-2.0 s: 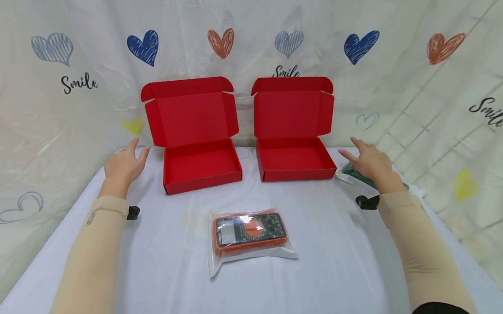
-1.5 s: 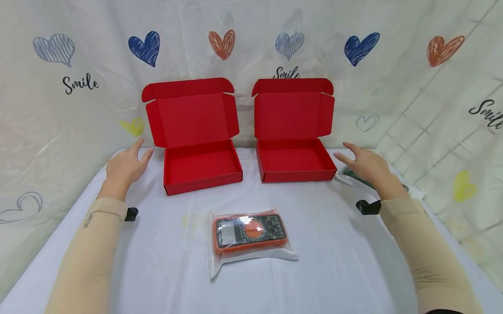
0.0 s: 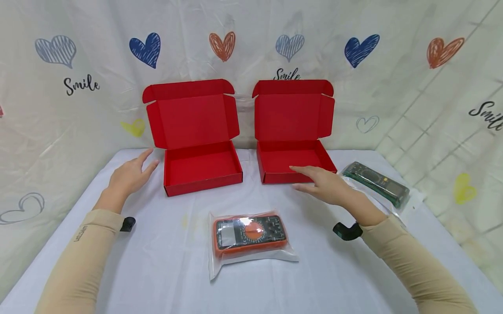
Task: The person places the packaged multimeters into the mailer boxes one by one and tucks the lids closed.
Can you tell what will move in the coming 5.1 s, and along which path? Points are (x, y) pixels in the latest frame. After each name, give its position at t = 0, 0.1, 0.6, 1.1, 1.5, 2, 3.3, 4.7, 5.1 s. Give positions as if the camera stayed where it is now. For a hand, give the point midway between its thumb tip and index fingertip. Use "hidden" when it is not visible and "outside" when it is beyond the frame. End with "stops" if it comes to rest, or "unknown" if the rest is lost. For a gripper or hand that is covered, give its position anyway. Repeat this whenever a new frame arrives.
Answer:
orange multimeter in clear bag: (251, 236) (251, 236) (251, 236) (251, 236) (251, 236) (250, 237) (249, 235) (245, 198) (239, 184)
left hand: (161, 156) (162, 156) (166, 160) (171, 165) (173, 167) (175, 170) stops
right hand: (300, 180) (295, 183) (269, 201) (254, 221) (248, 233) (248, 242) (246, 241) (246, 203) (238, 188)

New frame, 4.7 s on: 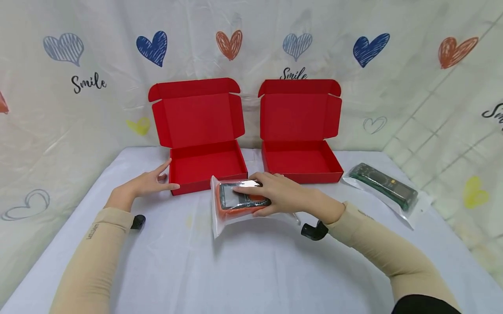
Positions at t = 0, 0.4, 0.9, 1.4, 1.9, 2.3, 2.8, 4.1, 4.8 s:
orange multimeter in clear bag: (251, 198) (244, 184) (237, 172) (231, 164) (220, 163) (214, 159) (210, 157) (209, 159) (208, 163)
right hand: (251, 204) (244, 188) (237, 176) (232, 167) (220, 165) (214, 163) (211, 159) (209, 160) (208, 166)

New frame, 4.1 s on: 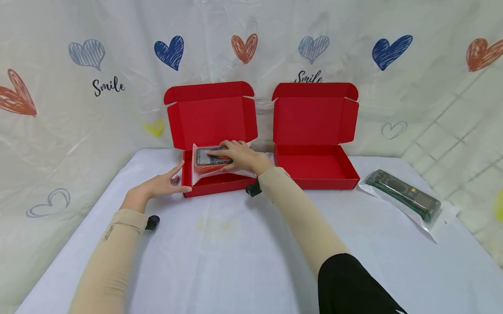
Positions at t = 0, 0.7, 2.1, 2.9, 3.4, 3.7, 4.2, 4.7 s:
orange multimeter in clear bag: (222, 161) (221, 165) (221, 172) stops
right hand: (221, 163) (220, 169) (221, 175) (221, 171) (234, 159) (242, 148) (266, 134) (267, 134)

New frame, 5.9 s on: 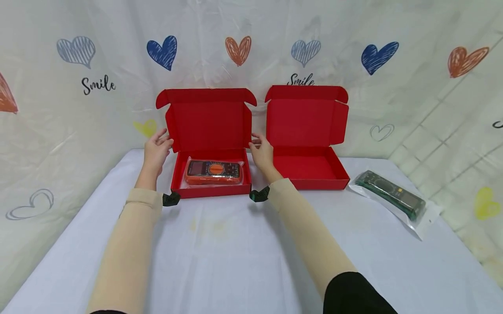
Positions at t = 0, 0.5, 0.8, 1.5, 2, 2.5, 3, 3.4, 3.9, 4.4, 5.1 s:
left hand: (173, 132) (172, 131) (170, 129) (171, 132) (174, 134) (173, 135) (173, 141) (174, 145) (173, 149) (173, 151) (173, 157)
right hand: (257, 138) (255, 141) (252, 138) (256, 131) (255, 131) (254, 134) (254, 138) (254, 142) (253, 146) (253, 151) (253, 156)

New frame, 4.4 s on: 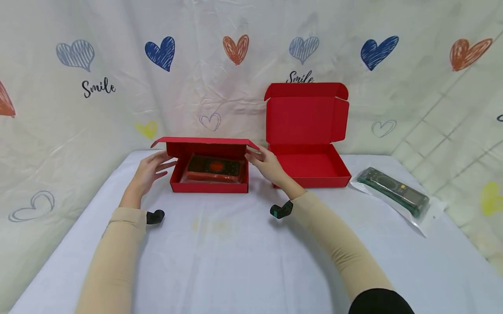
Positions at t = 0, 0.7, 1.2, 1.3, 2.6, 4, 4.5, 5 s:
red cardboard mailer box: (208, 159) (208, 157) (209, 157) (208, 157) (210, 169) stops
left hand: (173, 151) (173, 157) (171, 156) (170, 152) (177, 160) (182, 170) (187, 166) (195, 164)
right hand: (253, 150) (253, 155) (255, 158) (255, 153) (250, 163) (249, 175) (245, 177) (238, 176)

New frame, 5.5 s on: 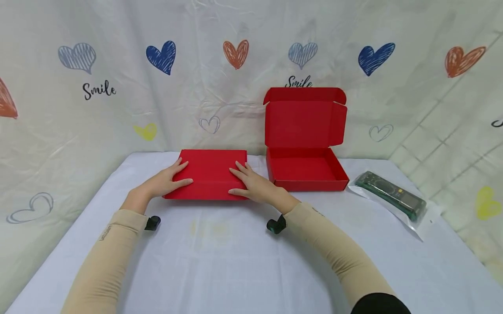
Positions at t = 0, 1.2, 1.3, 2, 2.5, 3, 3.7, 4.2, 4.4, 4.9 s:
right hand: (236, 181) (234, 183) (234, 182) (236, 182) (244, 180) (259, 182) (262, 190) (258, 193) stops

